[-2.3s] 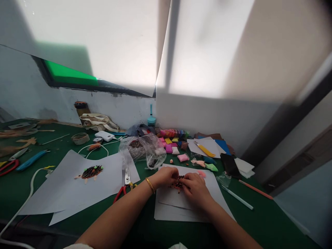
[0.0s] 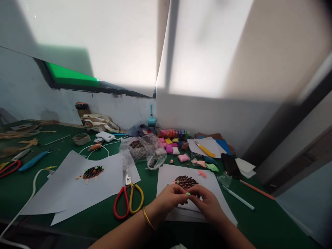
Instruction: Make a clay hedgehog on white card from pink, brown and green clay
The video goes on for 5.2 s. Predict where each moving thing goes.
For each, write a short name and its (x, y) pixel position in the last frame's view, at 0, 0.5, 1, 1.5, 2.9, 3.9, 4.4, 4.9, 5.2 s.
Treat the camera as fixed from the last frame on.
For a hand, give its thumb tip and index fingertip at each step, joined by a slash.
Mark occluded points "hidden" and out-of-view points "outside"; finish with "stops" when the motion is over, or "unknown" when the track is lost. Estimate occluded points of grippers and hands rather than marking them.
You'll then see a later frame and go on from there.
small light green clay lump: (188, 194) hidden hidden hidden hidden (164, 173) stops
left hand: (190, 197)/(187, 198) (192, 202)/(188, 212) (191, 201)/(186, 207) (183, 190)/(184, 190) (171, 177)/(173, 173) (201, 192)/(205, 194) (206, 189)/(211, 178) (187, 177)/(203, 172) (194, 169)/(202, 165)
right hand: (188, 196)/(187, 194) (188, 208)/(188, 208) (189, 205)/(187, 207) (194, 189)/(190, 187) (196, 183)/(192, 182) (198, 185)/(194, 169) (174, 227)/(167, 181) (183, 208)/(176, 169) (178, 235)/(169, 184)

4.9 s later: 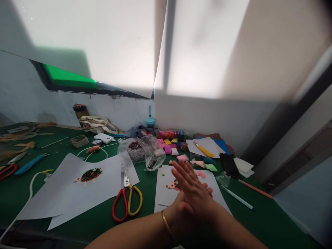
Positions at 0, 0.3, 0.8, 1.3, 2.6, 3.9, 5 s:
left hand: (185, 178)/(201, 173) (192, 170)/(200, 166) (177, 169)/(189, 163) (179, 172)/(193, 168) (188, 185)/(191, 184) (161, 164)/(164, 167) (167, 178)/(173, 177)
right hand: (180, 210)/(173, 170) (176, 237)/(167, 186) (177, 226)/(168, 179) (179, 220)/(170, 179) (192, 190)/(186, 183) (186, 172)/(184, 170) (183, 175)/(182, 176)

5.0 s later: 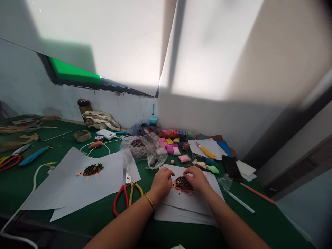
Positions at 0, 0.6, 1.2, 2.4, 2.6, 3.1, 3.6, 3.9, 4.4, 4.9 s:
small light green clay lump: hidden hidden hidden hidden (164, 174) (169, 172) (177, 174) (179, 177) (182, 182) (186, 188)
left hand: (169, 177)/(175, 176) (170, 177)/(175, 177) (169, 176)/(174, 176) (168, 170)/(169, 168) (169, 170)/(171, 167) (172, 171)/(170, 174) (178, 176)/(178, 176) (185, 185)/(189, 191) (186, 187)/(187, 191) (187, 189)/(187, 190)
right hand: (186, 174)/(184, 175) (185, 175)/(183, 176) (186, 172)/(184, 175) (207, 171)/(202, 173) (206, 172)/(201, 173) (206, 172)/(201, 173) (199, 179)/(197, 173) (187, 192)/(186, 183) stops

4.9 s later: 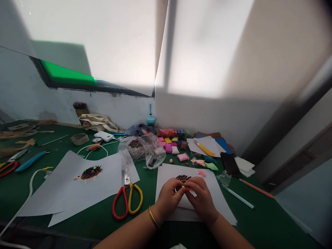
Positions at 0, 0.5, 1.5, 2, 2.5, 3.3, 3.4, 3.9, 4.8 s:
small light green clay lump: (183, 187) hidden hidden hidden hidden hidden hidden (189, 180) (186, 182)
left hand: (185, 188)/(185, 189) (184, 186)/(185, 189) (186, 179)/(197, 172) (193, 179)/(199, 168) (191, 181)/(201, 175) (159, 159)/(170, 159) (155, 158)/(164, 159) (156, 163)/(163, 165) (158, 163)/(164, 166)
right hand: (186, 189)/(184, 184) (186, 189)/(184, 185) (175, 221)/(170, 182) (177, 217)/(168, 179) (179, 206)/(173, 172) (198, 174)/(197, 172) (200, 173)/(199, 170) (192, 181)/(190, 179) (189, 183)/(187, 182)

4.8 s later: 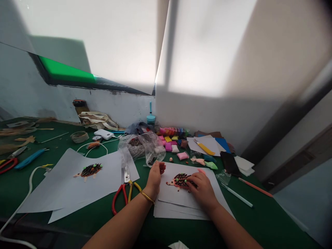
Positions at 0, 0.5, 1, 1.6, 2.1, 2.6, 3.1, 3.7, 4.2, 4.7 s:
peach clay packet: (198, 160) (198, 160) (198, 160) (198, 160) (196, 158) (184, 165) (182, 169) (181, 168) (182, 171) (171, 163)
left hand: (157, 161)/(164, 164) (157, 161)/(164, 164) (157, 161)/(164, 164) (158, 161)/(165, 165) (159, 162)/(165, 165) (179, 168)/(180, 165) (180, 170)/(180, 166) (181, 168)/(180, 166) (183, 166)/(184, 169) (169, 161)/(168, 164)
right hand: (188, 182)/(186, 180) (191, 182)/(187, 180) (192, 184)/(186, 182) (207, 171)/(204, 164) (199, 158)/(199, 158) (190, 167)/(186, 163) (188, 173)/(184, 168) (187, 174)/(181, 166) (187, 168)/(183, 167) (209, 166)/(206, 157)

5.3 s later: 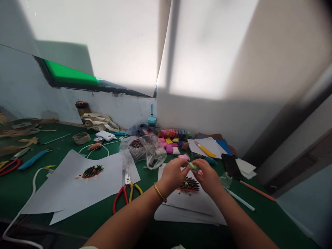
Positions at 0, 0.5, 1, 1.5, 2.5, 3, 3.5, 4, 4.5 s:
light green clay packet: (193, 167) (189, 169) (188, 169) (199, 163) (203, 164) stops
left hand: (189, 168)/(188, 165) (188, 171)/(184, 168) (185, 170)/(186, 170) (181, 160)/(182, 163) (194, 177)/(195, 171) (200, 172)/(212, 167) (191, 177)/(201, 170) (177, 169)/(193, 171) (161, 159)/(172, 158)
right hand: (195, 169)/(192, 164) (192, 172)/(189, 166) (192, 173)/(187, 168) (200, 164)/(199, 161) (194, 177)/(191, 164) (187, 214)/(178, 174) (183, 217)/(173, 175) (193, 182)/(189, 175) (204, 172)/(200, 171)

